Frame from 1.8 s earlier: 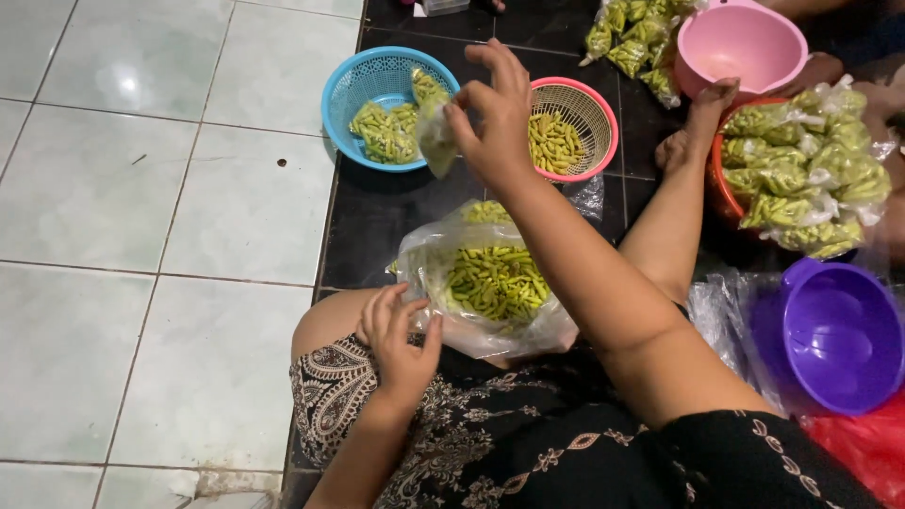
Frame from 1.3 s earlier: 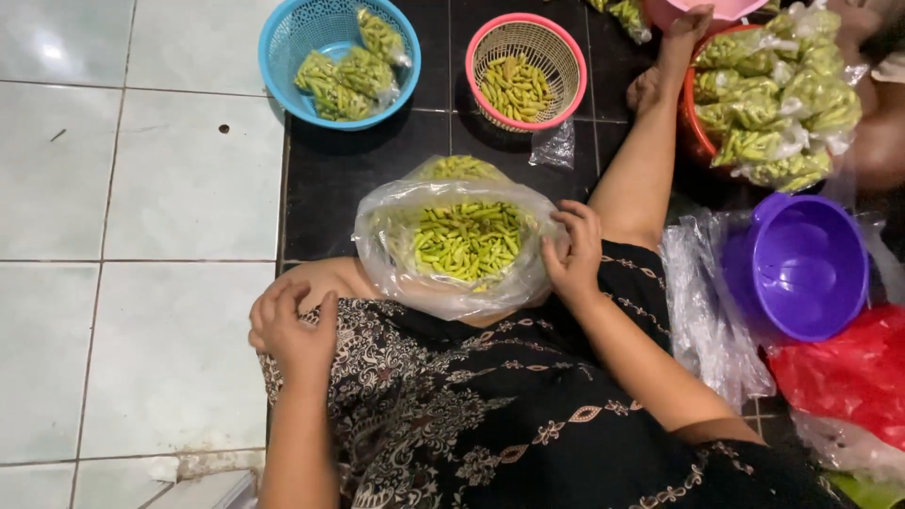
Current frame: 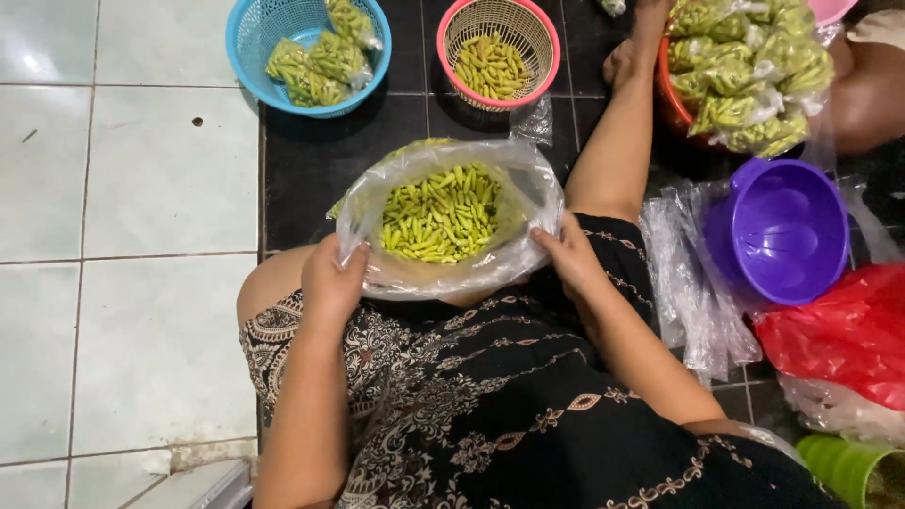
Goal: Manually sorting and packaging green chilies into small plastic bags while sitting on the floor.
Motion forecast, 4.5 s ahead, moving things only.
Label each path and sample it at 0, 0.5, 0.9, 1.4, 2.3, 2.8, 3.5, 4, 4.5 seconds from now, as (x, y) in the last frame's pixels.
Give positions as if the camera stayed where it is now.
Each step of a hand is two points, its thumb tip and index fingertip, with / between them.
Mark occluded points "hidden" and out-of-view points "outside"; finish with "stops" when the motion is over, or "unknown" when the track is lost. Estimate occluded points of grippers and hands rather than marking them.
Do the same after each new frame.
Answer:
large clear bag of green chilies: (447, 219) (443, 226) (459, 209) (461, 214) (459, 221) (461, 221) (466, 205) stops
left hand: (368, 249)/(358, 247) (375, 238)/(370, 226) (379, 223)/(380, 182) (372, 242)/(374, 198) (402, 248)/(406, 207) (407, 248)/(411, 207) (379, 254)/(372, 237) (333, 231)/(333, 229) (325, 236)/(326, 234)
right hand: (527, 232)/(535, 221) (455, 266)/(443, 244) (515, 218)/(532, 152) (546, 204)/(541, 177) (498, 220)/(498, 222) (499, 219)/(501, 222) (614, 140)/(606, 139) (674, 254)/(686, 247) (720, 212)/(716, 202)

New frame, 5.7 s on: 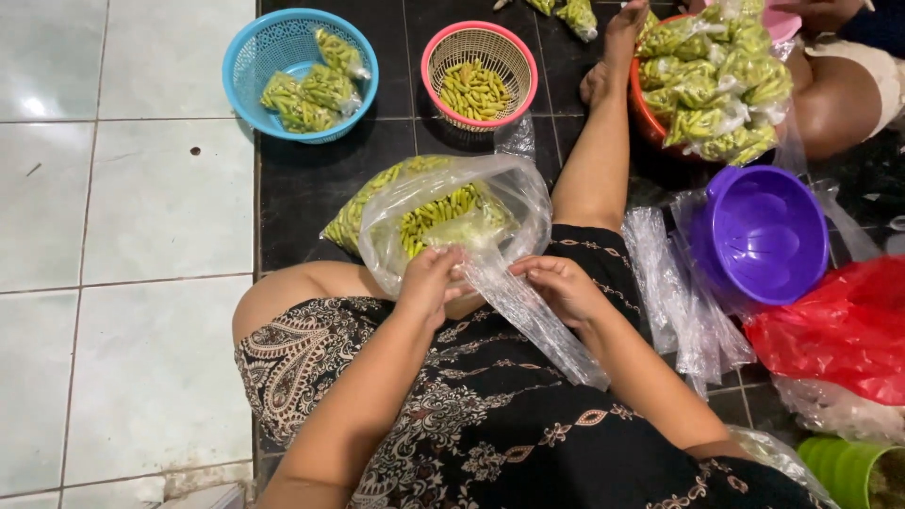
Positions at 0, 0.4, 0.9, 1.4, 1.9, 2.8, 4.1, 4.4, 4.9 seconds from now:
small clear plastic bag: (505, 288) (475, 242) (468, 236) (459, 235) (455, 235) (455, 254) (397, 260) (407, 254) (403, 262)
left hand: (453, 248)/(453, 254) (405, 160)/(394, 165) (499, 299)/(445, 245) (476, 282)/(461, 276) (458, 295)/(460, 278) (476, 301)/(457, 282) (385, 285)/(377, 257) (390, 291)/(387, 258) (374, 295)/(375, 263)
right hand: (530, 276)/(513, 270) (511, 267)/(504, 247) (491, 238)/(483, 215) (478, 291)/(491, 239) (495, 274)/(503, 267) (480, 273)/(490, 269) (445, 261)/(451, 224) (442, 261)/(432, 223) (437, 258)/(429, 222)

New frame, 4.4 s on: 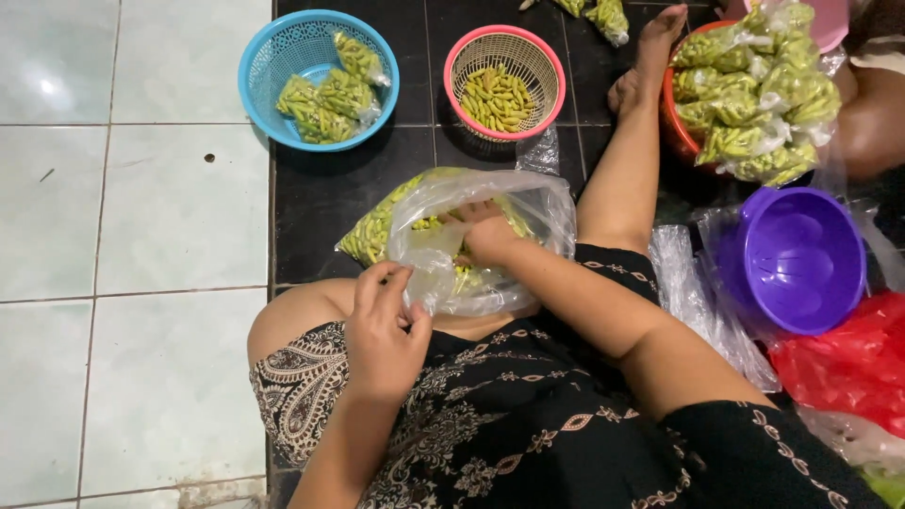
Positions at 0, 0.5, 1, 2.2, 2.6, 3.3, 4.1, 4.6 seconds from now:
small clear plastic bag: (428, 264) (425, 274) (404, 273) (425, 278) (498, 252) (496, 234) (489, 227) (400, 221)
handful of green chilies: hidden hidden hidden (504, 223) (552, 201) (530, 197) (492, 222) hidden
left hand: (411, 302)/(409, 269) (395, 307)/(397, 275) (371, 311)/(365, 277) (391, 308)/(396, 273) (475, 259)/(476, 233) (483, 245)/(483, 217) (485, 248)/(479, 211) (380, 244)/(374, 203)
right hand: (459, 264)/(449, 224) (455, 260)/(447, 224) (466, 256)/(451, 222) (510, 192)/(489, 198) (576, 157)/(545, 151) (542, 174)/(537, 168) (522, 182)/(513, 180) (464, 229)/(450, 192)

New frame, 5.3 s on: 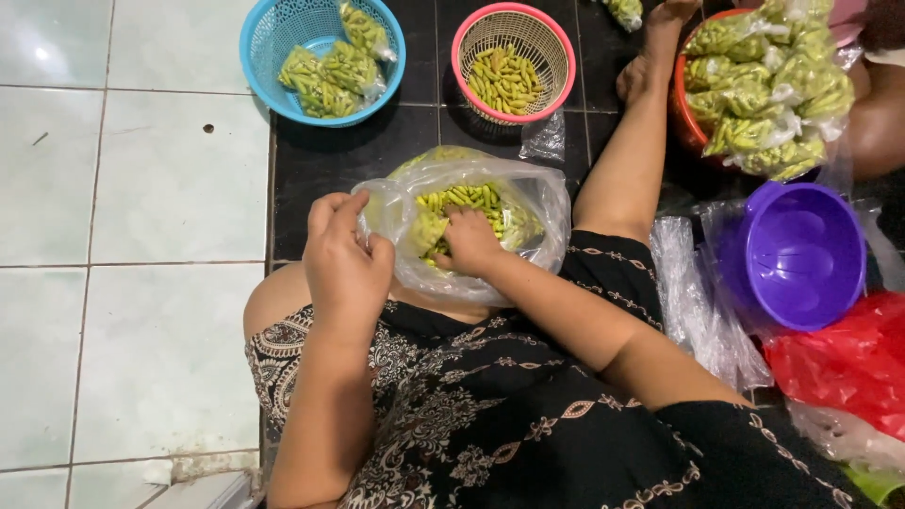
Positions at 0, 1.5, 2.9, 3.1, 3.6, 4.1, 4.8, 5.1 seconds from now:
small clear plastic bag: (400, 218) (477, 212) (439, 202) (422, 208) (423, 223) (426, 222) (438, 223) (452, 223)
handful of green chilies: hidden hidden hidden hidden hidden hidden (489, 220) (514, 202)
left hand: (370, 237)/(363, 198) (465, 234)/(461, 191) (421, 223)/(420, 184) (401, 222)/(399, 185) (406, 236)/(401, 199) (410, 238)/(404, 200) (424, 244)/(418, 203) (434, 242)/(432, 203)
right hand: (437, 258)/(437, 222) (535, 157)/(529, 133) (466, 182)/(465, 158) (468, 209)/(466, 199) (467, 264)/(463, 224) (468, 250)/(467, 229) (500, 186)/(478, 194) (540, 167)/(511, 177)

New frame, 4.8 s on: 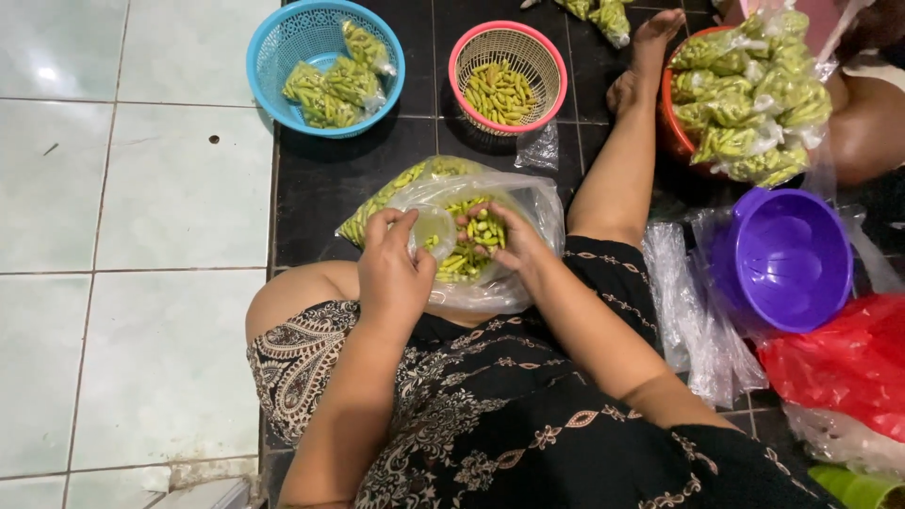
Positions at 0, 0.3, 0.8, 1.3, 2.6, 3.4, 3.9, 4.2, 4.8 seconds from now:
small clear plastic bag: (433, 233) (445, 232) (467, 228) (463, 230) (457, 206) (454, 216) (466, 222) (475, 216) (485, 248)
handful of green chilies: (484, 232) (507, 214) (502, 205) (465, 227) hidden hidden hidden hidden hidden
left hand: (418, 253)/(413, 213) (429, 252)/(427, 213) (455, 248)/(450, 211) (449, 249)/(447, 212) (444, 201)/(425, 208) (421, 199)/(414, 199) (468, 205)/(461, 195) (432, 191)/(418, 190) (509, 240)/(521, 256)
right hand: (493, 198)/(472, 207) (532, 179)/(503, 189) (524, 174)/(505, 177) (508, 180)/(491, 185) (484, 189)/(484, 181) (484, 213)/(501, 215) (468, 202)/(461, 209) (497, 185)/(470, 179) (499, 194)/(458, 182)

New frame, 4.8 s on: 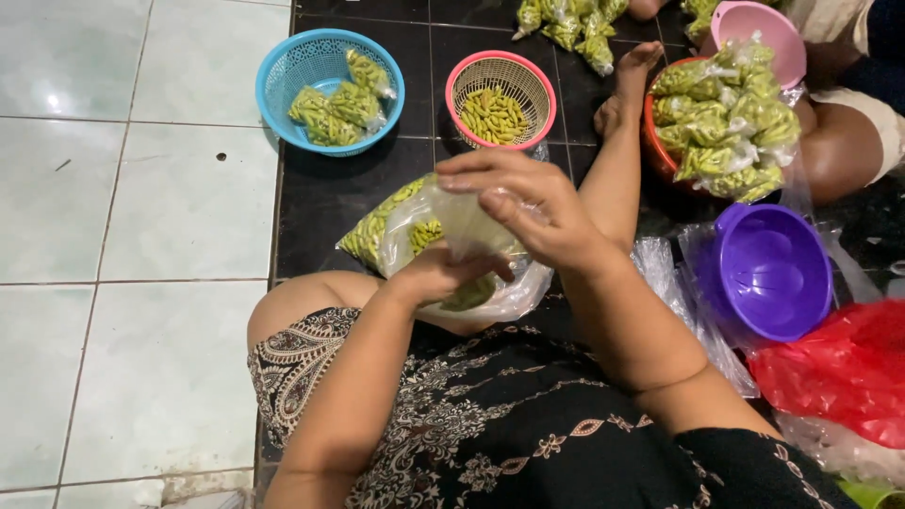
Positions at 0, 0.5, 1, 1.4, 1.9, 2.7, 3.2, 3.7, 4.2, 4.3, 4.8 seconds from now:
small clear plastic bag: (470, 252) (465, 285) (463, 258) (495, 258) (445, 200) (463, 256) (460, 284) (466, 282) stops
left hand: (494, 248)/(507, 264) (490, 271)/(484, 288) (462, 269)/(461, 261) (504, 265)/(500, 261) (440, 177)/(432, 177) (468, 246)/(460, 230) (476, 323)/(468, 282) (483, 309)/(469, 296) (481, 326)/(467, 299) (478, 322)/(469, 291) (486, 318)/(474, 272)
right hand: (478, 194)/(441, 184) (481, 238)/(446, 224) (540, 234)/(556, 237) (580, 186)/(573, 180) (426, 230)/(405, 236) (481, 224)/(492, 234) (479, 262)/(482, 259) (469, 262)/(476, 259) (480, 276)/(474, 258) (480, 273)/(472, 253) (477, 258)/(476, 249)

